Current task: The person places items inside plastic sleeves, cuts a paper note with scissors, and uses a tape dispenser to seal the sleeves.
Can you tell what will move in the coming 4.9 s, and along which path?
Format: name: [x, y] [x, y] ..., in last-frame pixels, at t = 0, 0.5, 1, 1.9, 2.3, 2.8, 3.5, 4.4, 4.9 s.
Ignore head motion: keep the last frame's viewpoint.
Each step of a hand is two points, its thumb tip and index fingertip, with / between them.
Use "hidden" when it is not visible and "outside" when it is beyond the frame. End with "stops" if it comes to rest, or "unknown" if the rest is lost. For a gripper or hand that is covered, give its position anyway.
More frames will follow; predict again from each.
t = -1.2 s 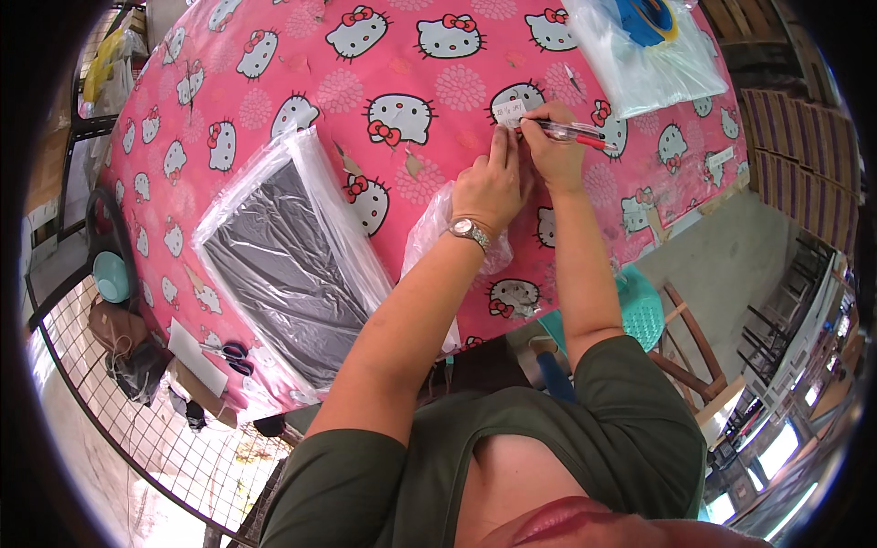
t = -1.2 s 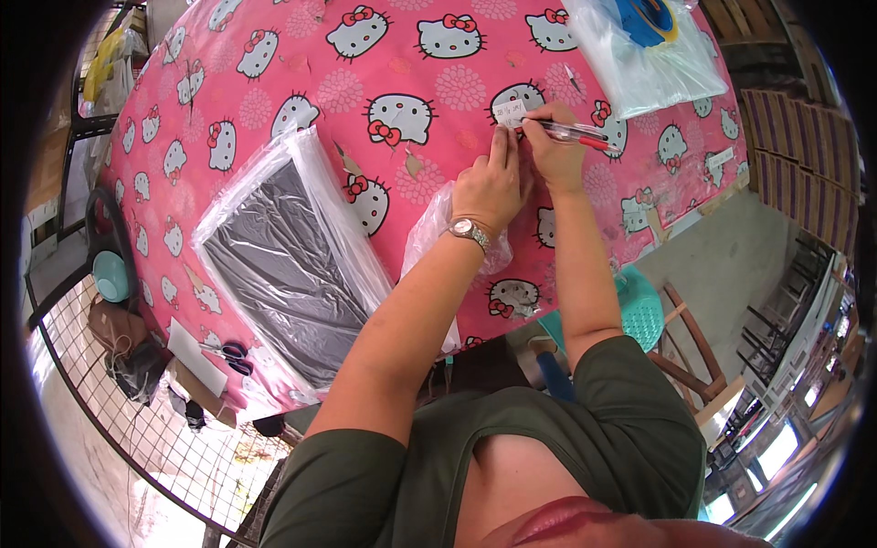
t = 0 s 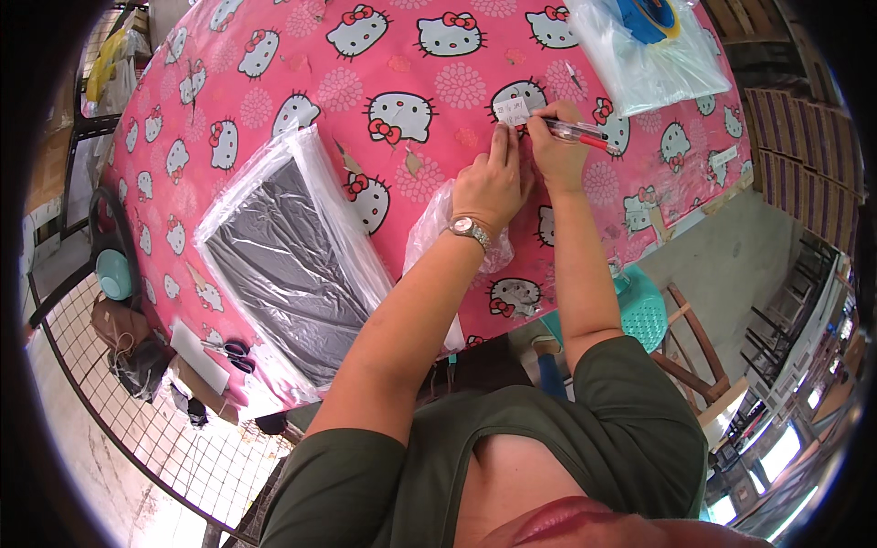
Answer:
red and black pens: [574, 132] [578, 140] [590, 151] stops
translucent plastic sleeve: [433, 229] [433, 229] [407, 339] [361, 325] [373, 331] [318, 312] [320, 363] [332, 385] [341, 388]
left hand: [526, 170]/[509, 130] [528, 167]/[510, 133] [355, 296]/[365, 273] [291, 347]/[295, 338] [298, 355]/[312, 357] [251, 383]/[256, 371] [250, 374]/[260, 367] [262, 430]/[280, 414] [303, 438]/[318, 430]
right hand: [535, 117]/[539, 118] [567, 125]/[589, 112] [451, 157]/[480, 116] [340, 293]/[340, 273] [355, 256]/[337, 256] [312, 294]/[304, 254] [255, 349]/[274, 342] [329, 389]/[334, 391] [295, 431]/[276, 402]

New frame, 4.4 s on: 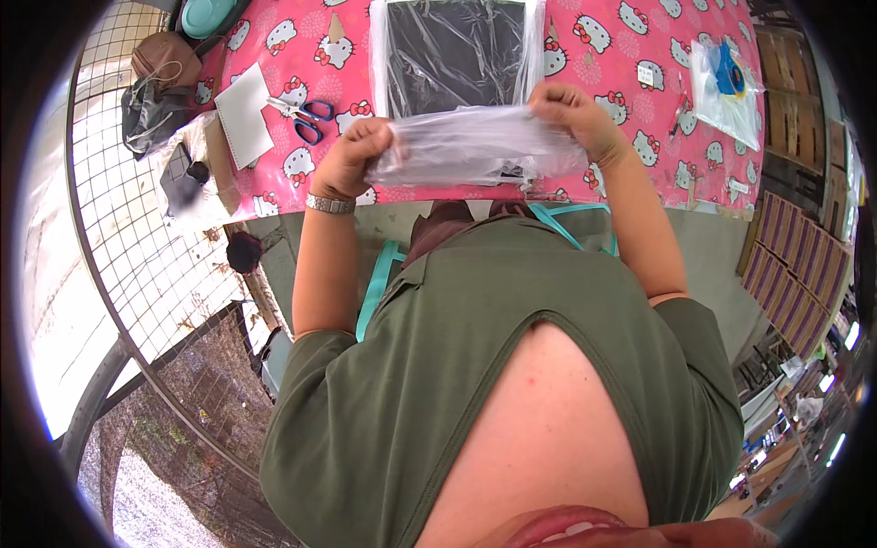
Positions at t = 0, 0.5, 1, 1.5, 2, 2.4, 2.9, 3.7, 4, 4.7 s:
translucent plastic sleeve: [473, 144] [471, 155] [474, 142] [504, 156] [496, 145] [467, 178] [461, 179] [462, 186] [470, 150] [458, 12]
white-edged black panel in plastic wrap: [456, 75] [456, 75] [456, 75] [456, 75] [456, 75] [456, 75] [456, 75] [456, 75] [456, 75] [454, 99]
left hand: [385, 136]/[407, 139] [439, 159]/[445, 169] [379, 145]/[401, 134] [423, 181]/[438, 173] [422, 177]/[434, 172] [384, 175]/[393, 175] [395, 172]/[380, 165] [396, 174]/[386, 167] [382, 145]/[393, 147] [384, 5]/[375, 11]
right hand: [542, 106]/[534, 115] [499, 114]/[480, 92] [529, 71]/[515, 75] [569, 74]/[557, 83] [574, 86]/[560, 76] [542, 167]/[531, 151] [522, 167]/[535, 154] [528, 174]/[532, 164] [549, 133]/[540, 124] outside

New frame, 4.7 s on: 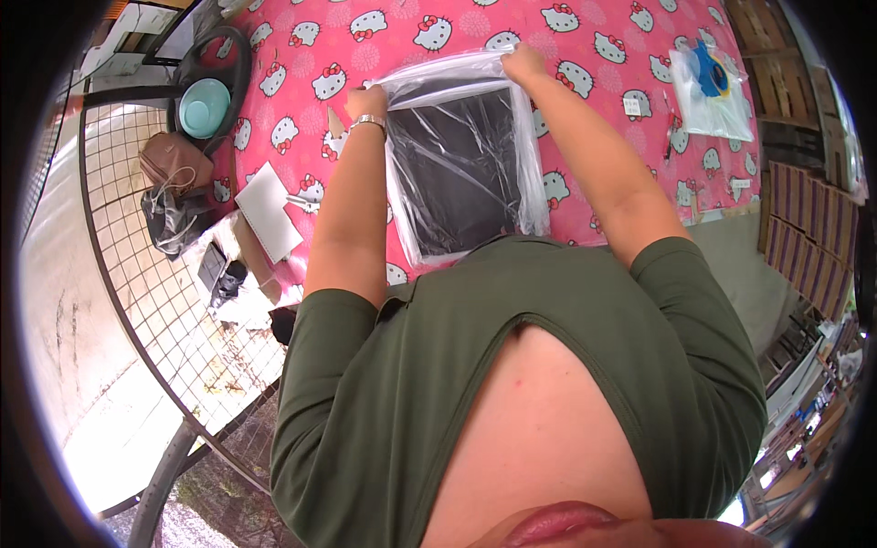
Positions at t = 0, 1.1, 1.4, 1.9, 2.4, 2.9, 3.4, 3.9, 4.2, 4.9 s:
translucent plastic sleeve: [444, 77] [446, 176] [475, 310] [484, 322] [487, 299] [488, 300] [488, 303] [489, 300] [486, 313] [479, 188]
white-edged black panel in plastic wrap: [459, 164] [453, 270] [484, 372] [495, 376] [493, 328] [489, 311] [487, 311] [487, 306] [482, 321] [483, 213]
left hand: [374, 87]/[366, 92] [303, 199]/[317, 197] [326, 317]/[346, 314] [331, 347]/[341, 307] [384, 287]/[384, 253] [394, 254]/[393, 235] [402, 247]/[405, 234] [401, 240]/[394, 227] [397, 302]/[389, 283] [438, 207]/[440, 208]
right hand: [500, 54]/[513, 49] [557, 126]/[537, 117] [591, 256]/[572, 218] [611, 303]/[585, 257] [562, 237]/[541, 219] [540, 215]/[528, 203] [530, 209]/[516, 190] [533, 197]/[529, 182] [581, 280]/[565, 246] [518, 171]/[519, 170]

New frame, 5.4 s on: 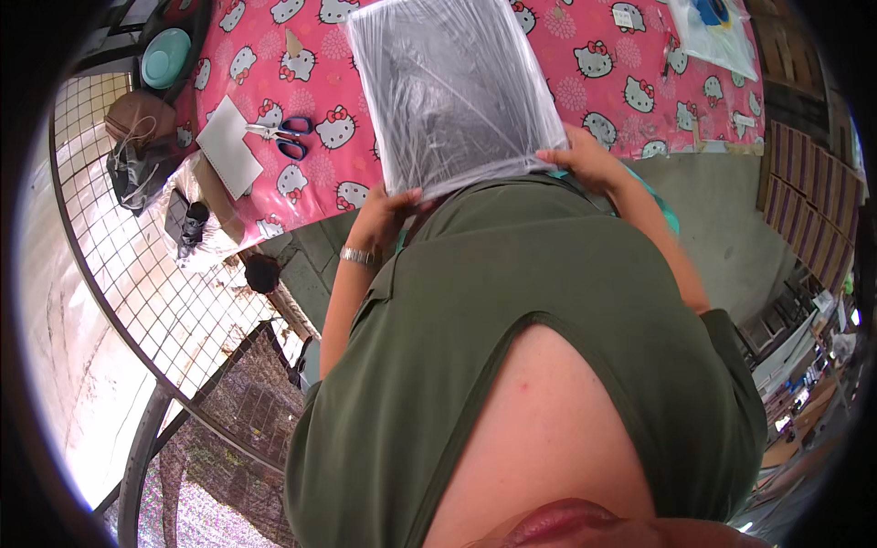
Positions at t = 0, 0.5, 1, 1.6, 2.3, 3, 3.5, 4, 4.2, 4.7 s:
translucent plastic sleeve: [455, 96] [448, 81] [447, 75] [446, 66] [439, 68] [439, 60] [433, 54] [438, 54] [441, 56] [466, 100]
white-edged black panel in plastic wrap: [455, 96] [448, 77] [448, 71] [446, 63] [440, 66] [439, 60] [433, 54] [439, 52] [441, 56] [467, 96]
left hand: [420, 191]/[418, 176] [399, 167]/[386, 149] [443, 159]/[443, 152] [460, 130]/[464, 123] [435, 49]/[430, 39] outside outside [463, 154]/[454, 120] [391, 95]/[368, 93] [425, 153]/[425, 144]
right hand: [538, 153]/[533, 133] [542, 134]/[541, 111] [541, 141]/[537, 134] [486, 145]/[472, 136] [474, 151]/[469, 142] [474, 123]/[467, 126] [477, 110]/[467, 121] [503, 131]/[496, 128] [520, 76]/[530, 69] [528, 133]/[524, 138]

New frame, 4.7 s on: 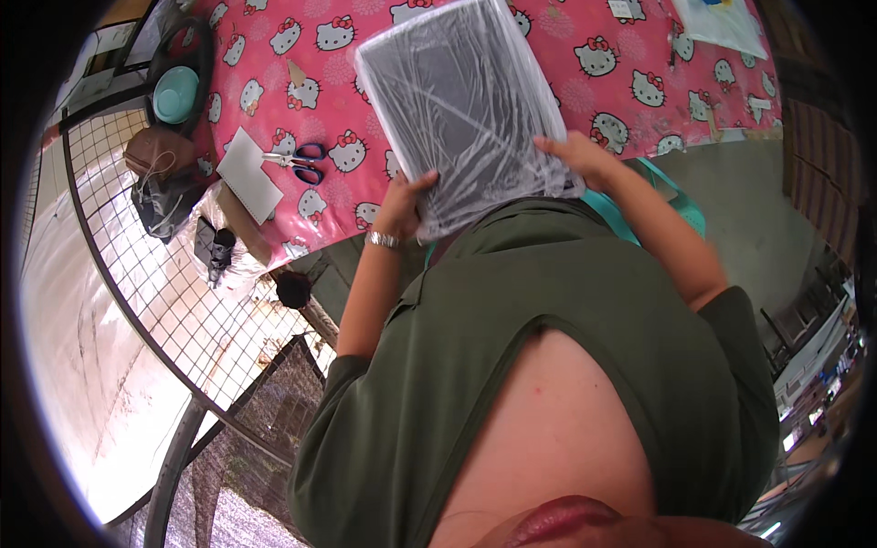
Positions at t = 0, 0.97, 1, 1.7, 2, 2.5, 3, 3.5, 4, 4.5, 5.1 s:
translucent plastic sleeve: [466, 116] [468, 86] [466, 85] [472, 62] [472, 52] stops
white-edged black panel in plastic wrap: [466, 112] [468, 86] [466, 85] [472, 62] [472, 52] stops
blue tape dispenser: outside outside outside outside outside outside hidden outside [803, 77] [805, 98] [772, 112]
clear crinkled plastic bag: hidden hidden hidden hidden hidden hidden outside outside [755, 32] [752, 40] [677, 1]
left hand: [434, 171]/[435, 161] [389, 143]/[387, 128] [384, 143]/[382, 128] [472, 134]/[431, 94] [453, 172]/[398, 142] [402, 183]/[384, 161] [552, 62]/[550, 51] outside [735, 12]/[728, 10] [732, 3]/[729, 1] outside
right hand: [534, 142]/[533, 146] [513, 184]/[512, 178] [517, 185]/[516, 178] [571, 78]/[570, 79] outside outside unknown

